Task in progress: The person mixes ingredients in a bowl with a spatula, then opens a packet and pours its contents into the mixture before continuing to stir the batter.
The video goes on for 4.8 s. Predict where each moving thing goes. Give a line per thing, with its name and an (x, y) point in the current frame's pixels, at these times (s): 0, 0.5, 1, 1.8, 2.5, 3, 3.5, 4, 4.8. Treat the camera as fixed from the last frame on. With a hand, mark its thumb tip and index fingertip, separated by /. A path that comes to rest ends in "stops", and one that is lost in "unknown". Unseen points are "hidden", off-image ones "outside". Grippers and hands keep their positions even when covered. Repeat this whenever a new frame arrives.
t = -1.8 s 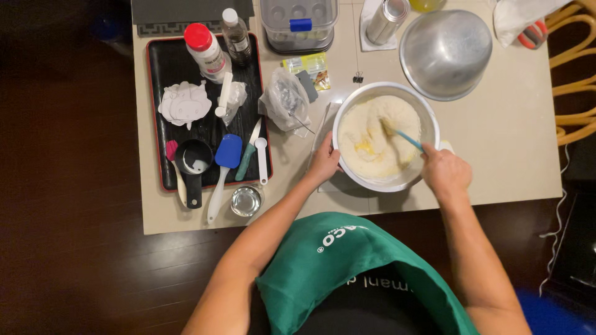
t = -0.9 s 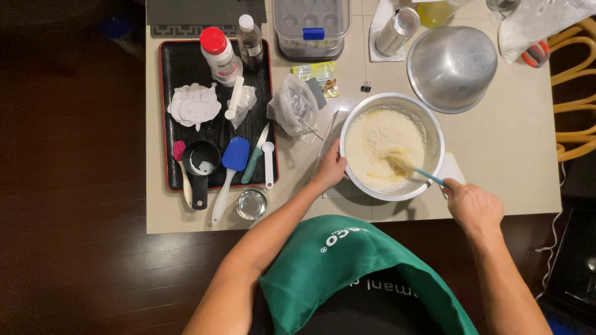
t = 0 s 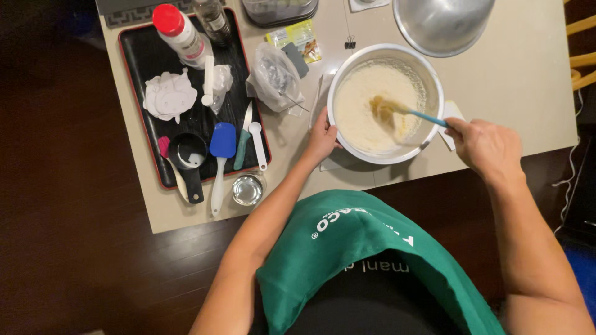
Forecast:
teal-handled spatula: (421, 115) (421, 91) (369, 105) (405, 145) (425, 150) (441, 106) (416, 75) (421, 120) (393, 136)
metal mixing bowl with batter: (386, 104) (386, 114) (384, 118) (387, 109) (387, 107) (387, 104) (384, 103) (384, 103) (377, 107)
left hand: (334, 127)/(330, 105) (329, 116)/(332, 93) (326, 118)/(332, 95) (332, 114)/(335, 91) (334, 116)/(334, 93) (333, 116)/(331, 92) (331, 116)/(331, 92) (330, 116)/(328, 93) (323, 123)/(321, 99)
right hand: (449, 132)/(447, 127) (446, 103)/(444, 96) (393, 98)/(383, 93) (438, 156)/(437, 154) (463, 156)/(444, 146) (475, 106)/(461, 101) (435, 76)/(436, 80) (448, 135)/(446, 121) (426, 111)/(420, 134)

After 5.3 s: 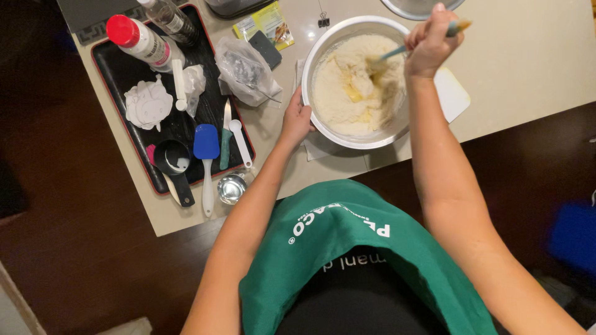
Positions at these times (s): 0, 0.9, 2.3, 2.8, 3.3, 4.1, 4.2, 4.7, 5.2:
teal-handled spatula: (400, 50) (413, 60) (361, 113) (395, 47) (401, 124) (385, 130) (416, 123) (346, 74) (410, 53)
right hand: (441, 9)/(433, 32) (440, 27)/(443, 46) (381, 108)/(387, 122) (419, 14)/(416, 34) (428, 111)/(433, 127) (409, 122)/(418, 134) (443, 106)/(451, 121) (366, 64)/(370, 80) (442, 19)/(442, 35)

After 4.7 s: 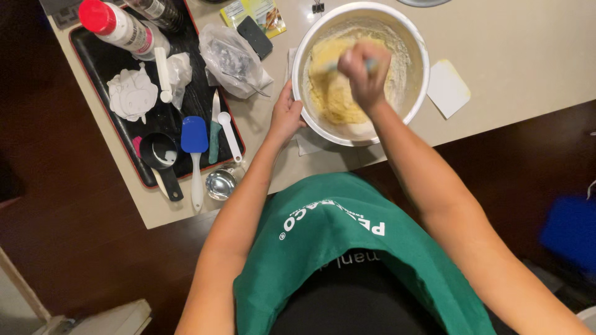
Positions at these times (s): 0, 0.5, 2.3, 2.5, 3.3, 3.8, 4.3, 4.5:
teal-handled spatula: (337, 66) (406, 43) hidden hidden (419, 49) (439, 38) (312, 23) (307, 96)
metal mixing bowl with batter: (360, 74) (360, 72) (370, 71) (372, 72) (367, 55) (369, 60) (365, 63) (361, 61)
left hand: (300, 102)/(296, 75) (301, 101)/(296, 74) (311, 110)/(298, 84) (309, 101)/(299, 75) (318, 105)/(301, 79) (321, 109)/(309, 89) (309, 101)/(299, 78) (302, 95)/(296, 70)
right hand: (358, 56)/(363, 72) (442, 5)/(441, 24) unknown

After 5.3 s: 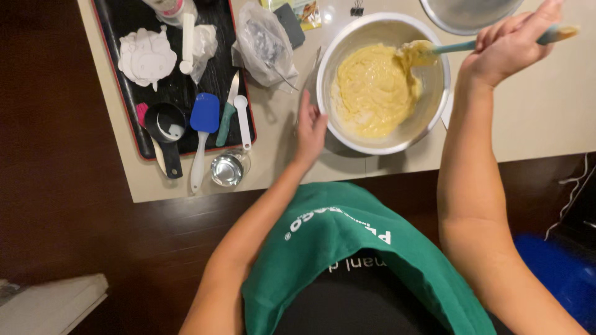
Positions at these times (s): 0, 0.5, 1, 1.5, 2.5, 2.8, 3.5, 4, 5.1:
teal-handled spatula: (466, 46) (312, 73) (409, 102) (403, 136) (364, 122) (396, 80) (391, 132) (409, 116) (361, 122)
right hand: (555, 6)/(513, 36) (295, 75)/(313, 77) (460, 99)/(444, 107) (424, 154)/(411, 144) (388, 138)/(389, 132) (418, 104)/(415, 96) (426, 144)/(414, 131) (436, 128)/(428, 121) (382, 144)/(381, 136)

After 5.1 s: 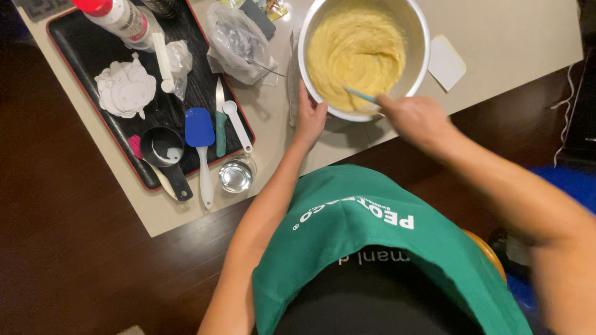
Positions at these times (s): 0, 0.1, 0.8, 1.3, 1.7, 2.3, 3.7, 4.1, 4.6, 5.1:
teal-handled spatula: (363, 97) (407, 87) (372, 53) (430, 12) (362, 78) (353, 81) (392, 86) (331, 50) (420, 75) (394, 59)
left hand: (324, 103)/(302, 79) (324, 104)/(303, 80) (315, 89)/(304, 67) (310, 86)/(302, 65) (311, 88)/(301, 67) (309, 88)/(299, 65) (310, 90)/(295, 68) (312, 91)/(301, 64) stops
right hand: (391, 113)/(387, 106) (436, 94)/(425, 86) (410, 40)/(377, 38) (455, 6)/(445, 6) (382, 90)/(366, 95) (392, 98)/(384, 82) (428, 85)/(413, 79) (373, 36)/(342, 36) (440, 79)/(433, 76) (419, 78)/(409, 77)

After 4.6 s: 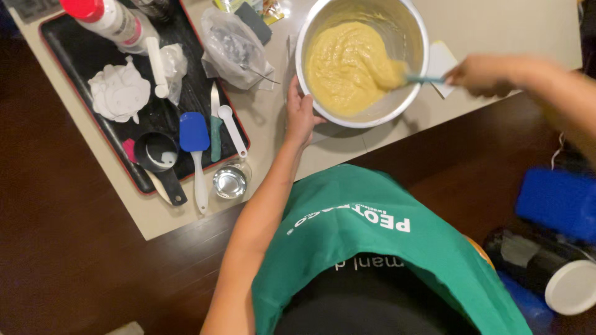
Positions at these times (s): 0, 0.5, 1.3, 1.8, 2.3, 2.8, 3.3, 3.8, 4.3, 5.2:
teal-handled spatula: (423, 80) (398, 66) (395, 77) (367, 86) (408, 80) (394, 64) (425, 80) (389, 58) (389, 98) (422, 53)
metal mixing bowl with batter: (362, 60) (365, 58) (366, 58) (368, 60) (369, 62) (366, 62) (369, 60) (372, 59) stops
right hand: (443, 85)/(436, 81) (423, 87)/(412, 84) (425, 98)/(423, 85) (394, 109)/(389, 97) (427, 87)/(427, 86) (413, 85)/(412, 85) (443, 92)/(445, 77) (423, 46)/(406, 70) (417, 58)/(415, 78) (441, 29)/(436, 53)

